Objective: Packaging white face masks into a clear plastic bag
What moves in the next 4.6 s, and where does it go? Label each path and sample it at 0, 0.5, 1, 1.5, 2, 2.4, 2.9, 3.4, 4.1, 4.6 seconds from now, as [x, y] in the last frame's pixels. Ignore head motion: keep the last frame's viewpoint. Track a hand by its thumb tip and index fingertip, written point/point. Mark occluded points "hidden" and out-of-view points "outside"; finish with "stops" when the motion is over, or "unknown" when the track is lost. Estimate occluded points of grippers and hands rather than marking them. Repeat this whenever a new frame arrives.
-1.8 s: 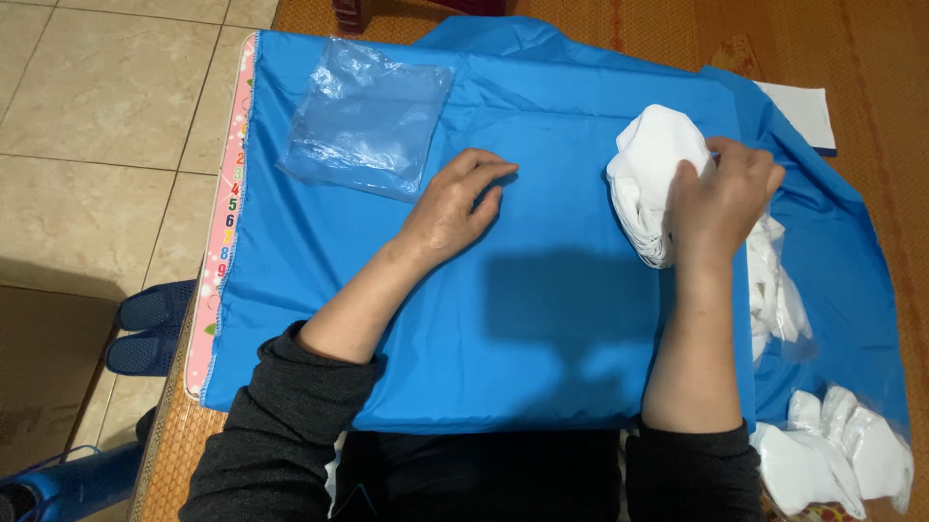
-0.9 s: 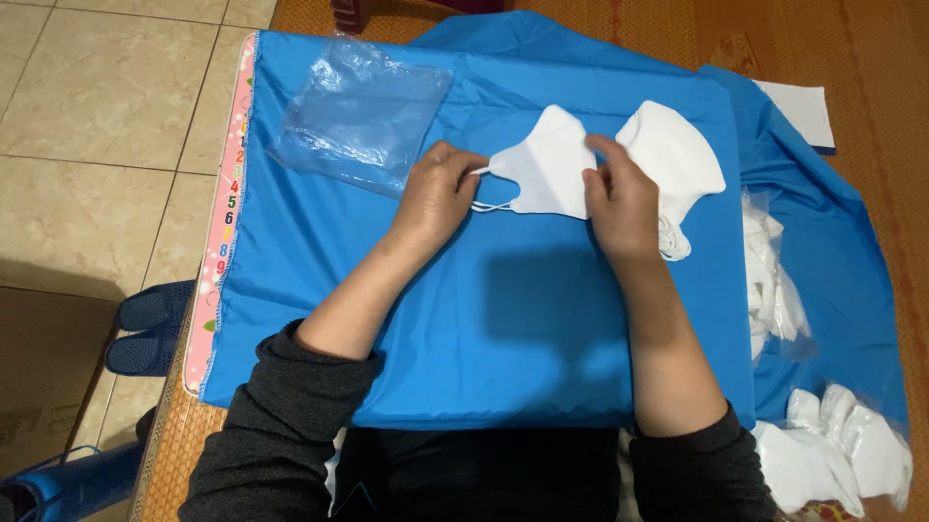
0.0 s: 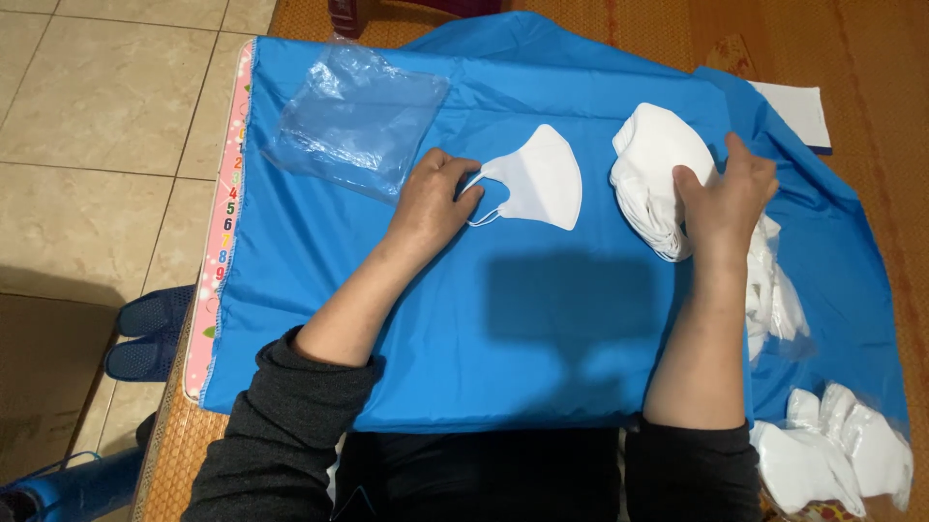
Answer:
white face mask: [665, 157] [665, 157] [663, 155] [663, 142] [565, 167] [553, 161] [536, 178] stops
left hand: [480, 188]/[478, 163] [479, 186]/[478, 163] [479, 188]/[477, 163] [485, 177]/[480, 146] [529, 207]/[541, 156] [503, 186]/[488, 129] [473, 194]/[481, 160] [467, 190]/[472, 161] [481, 182]/[473, 152] [480, 182]/[474, 153]
right hand: [681, 171]/[734, 135] [676, 173]/[708, 147] [681, 173]/[698, 167] [692, 159]/[706, 158] [587, 176]/[619, 165] [592, 165]/[580, 151] [577, 190]/[571, 165] [578, 189]/[577, 168] [677, 172]/[714, 145] [676, 172]/[711, 136]

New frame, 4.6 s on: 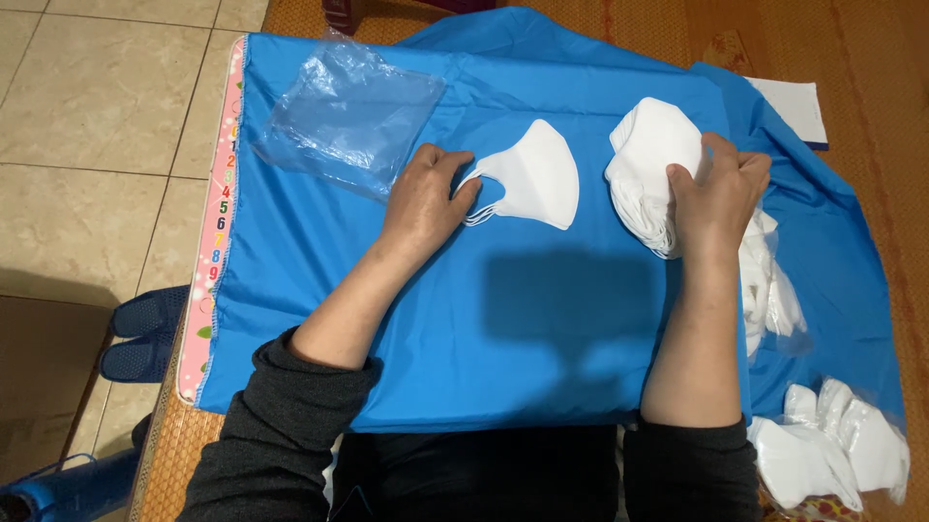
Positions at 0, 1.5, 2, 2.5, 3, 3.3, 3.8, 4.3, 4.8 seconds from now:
white face mask: [660, 148] [548, 160] [530, 177] stops
white face mask: hidden [661, 155] [661, 155] [661, 155] [661, 155] [656, 150] [657, 147] [637, 146] [564, 152]
left hand: [477, 181]/[469, 152] [473, 173]/[479, 136] [460, 188]/[470, 161] [476, 186]/[470, 159] [478, 182]/[469, 152] [478, 183]/[470, 152] [479, 182]/[470, 152] [504, 182]/[492, 134] [497, 183]/[496, 128]
right hand: [674, 170]/[708, 135] [591, 176]/[605, 132] [570, 190]/[564, 170] [672, 163]/[696, 128] [662, 172]/[704, 148] [662, 172]/[701, 148] [667, 171]/[712, 139] [683, 149]/[689, 135] [609, 167]/[621, 129]

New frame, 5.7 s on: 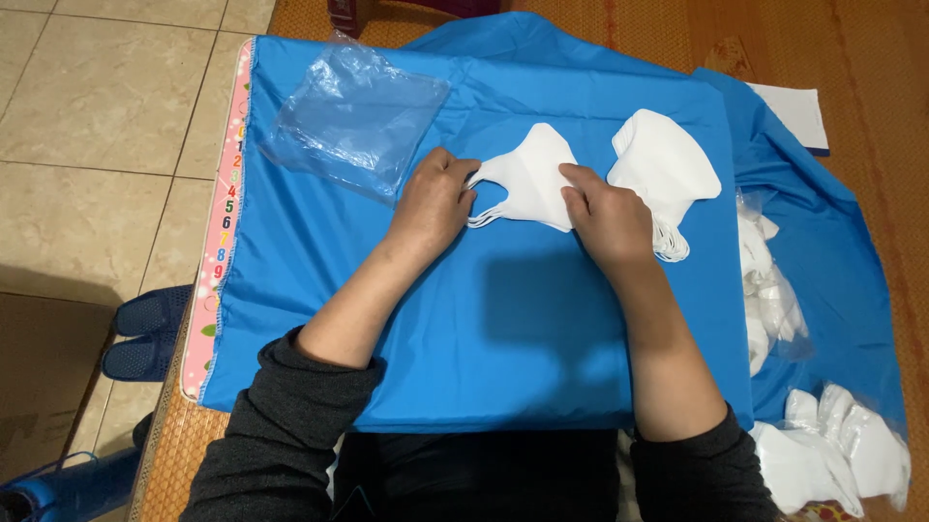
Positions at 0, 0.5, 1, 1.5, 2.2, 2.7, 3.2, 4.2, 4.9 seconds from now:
white face mask: [669, 164] [669, 164] [659, 153] [663, 147] [656, 146] [642, 160] [641, 164] [598, 165] [582, 174]
left hand: [468, 191]/[474, 165] [479, 187]/[472, 162] [478, 186]/[472, 162] [483, 186]/[476, 157] [490, 182]/[487, 153] [489, 183]/[487, 157] [479, 192]/[480, 163] stops
right hand: [569, 190]/[565, 174] [676, 176]/[712, 140] [656, 187]/[697, 157] [664, 184]/[709, 138] [705, 155]/[712, 132] [664, 178]/[689, 155] [659, 179]/[684, 164] [641, 169]/[645, 141] [616, 181]/[610, 157]

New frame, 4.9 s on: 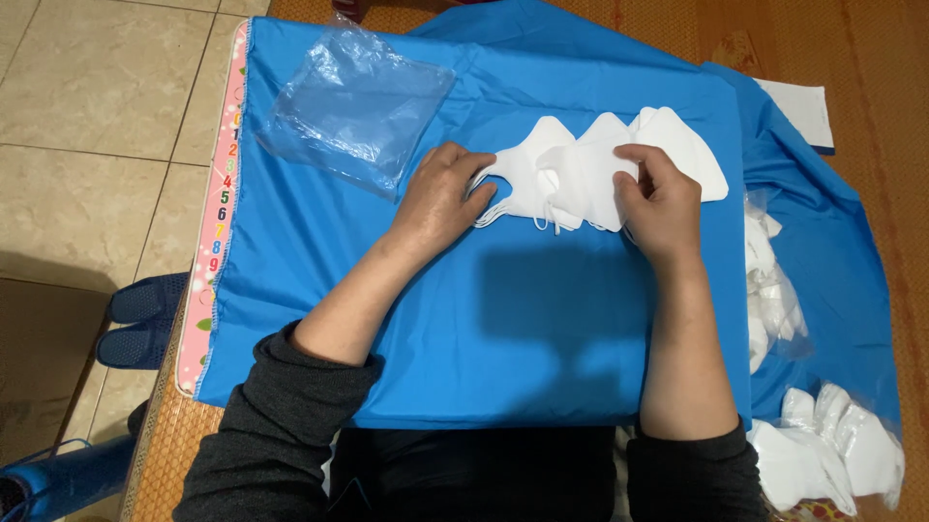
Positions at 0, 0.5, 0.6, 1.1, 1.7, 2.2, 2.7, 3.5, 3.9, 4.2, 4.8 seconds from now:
white face mask: [595, 173] [588, 170] [588, 171] [588, 167] [565, 162] [549, 174] stops
white face mask: [678, 149] [678, 149] [678, 149] [678, 149] [678, 149] [678, 149] [678, 149] [678, 149] [678, 149] [678, 149] [656, 162]
left hand: [488, 188]/[493, 160] [489, 191]/[492, 164] [490, 192]/[494, 165] [493, 192]/[493, 159] [513, 184]/[512, 124] [477, 186]/[489, 155] [472, 191]/[478, 162] [487, 198]/[499, 139] [480, 191]/[503, 148] [482, 190]/[503, 156] [503, 190]/[495, 139]
right hand: [625, 178]/[620, 153] [603, 183]/[601, 164] [601, 181]/[600, 164] [607, 185]/[605, 156] [597, 181]/[603, 140] [577, 184]/[585, 148] [568, 185]/[580, 155] [561, 238]/[590, 148] [565, 228]/[576, 146] [631, 176]/[658, 137] [699, 174]/[702, 169]

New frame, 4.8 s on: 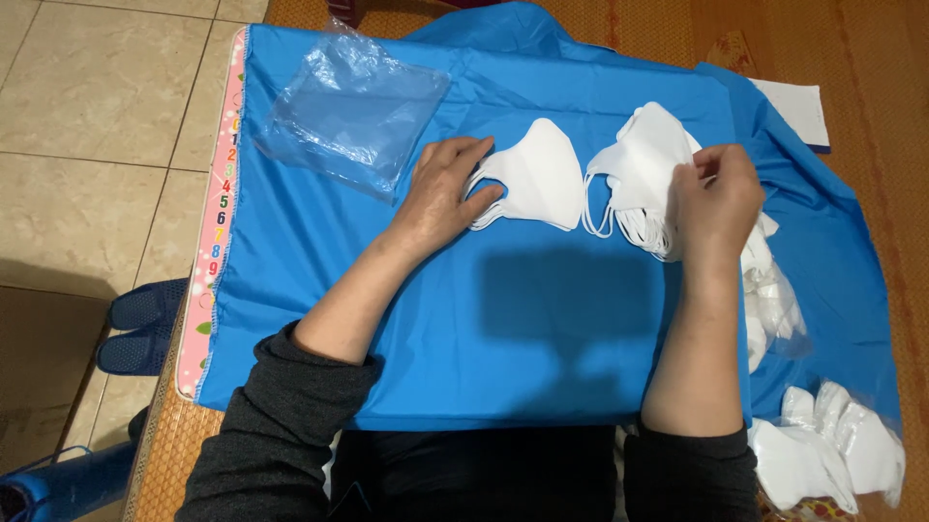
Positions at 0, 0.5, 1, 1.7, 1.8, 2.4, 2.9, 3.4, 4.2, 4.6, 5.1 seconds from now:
white face mask: [649, 160] [597, 157] [540, 174] stops
white face mask: hidden hidden [671, 159] [671, 159] [671, 159] [671, 159] [663, 155] [662, 156] [660, 155] [660, 155] [655, 149]
left hand: [499, 190]/[491, 140] [520, 202]/[497, 110] [475, 184]/[482, 144] [469, 194]/[471, 158] [477, 193]/[470, 156] [479, 177]/[468, 145] stops
right hand: [693, 172]/[696, 167] [640, 166]/[658, 151] [578, 181]/[583, 146] [582, 175]/[581, 159] [637, 155]/[637, 140] [669, 178]/[715, 150] [694, 177]/[713, 138] [693, 180]/[707, 144] [695, 181]/[718, 123] [689, 188]/[723, 125] [675, 193]/[696, 130]

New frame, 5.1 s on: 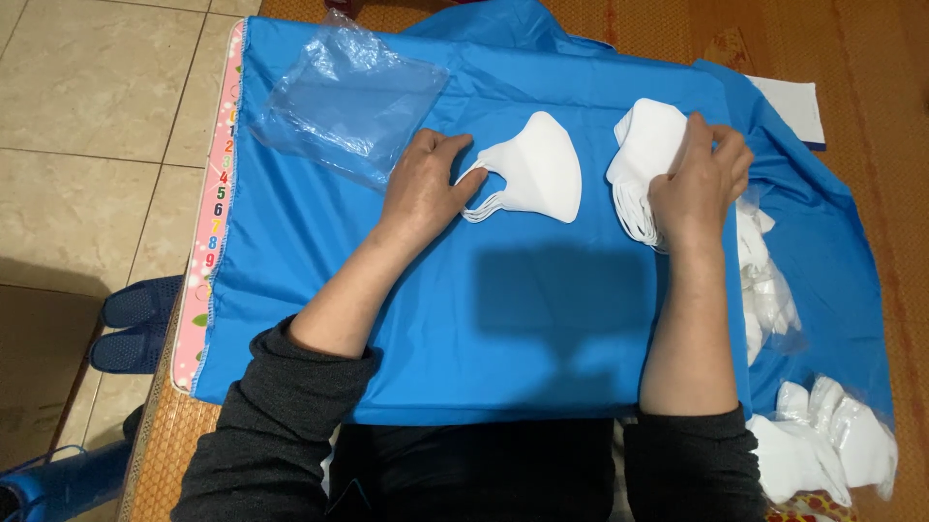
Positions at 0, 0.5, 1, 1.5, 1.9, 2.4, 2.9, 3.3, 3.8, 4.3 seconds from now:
white face mask: [653, 142] [654, 143] [655, 144] [655, 149] [654, 150] [656, 150] [656, 152] [585, 152] [545, 164] [534, 169]
left hand: [479, 171]/[465, 140] [481, 172]/[465, 140] [482, 171]/[467, 135] [481, 172]/[466, 135] [481, 172]/[467, 135] [495, 171]/[487, 130] [506, 182]/[504, 142] [531, 198]/[530, 137] [476, 169]/[483, 138] [455, 179]/[468, 155]
right hand: [673, 186]/[694, 123] [686, 185]/[696, 128] [697, 189]/[695, 128] [692, 179]/[709, 128] [676, 180]/[691, 146] [666, 168]/[690, 137] [670, 156]/[683, 154] [626, 157]/[618, 136] [574, 175]/[588, 131] [570, 176]/[563, 161]

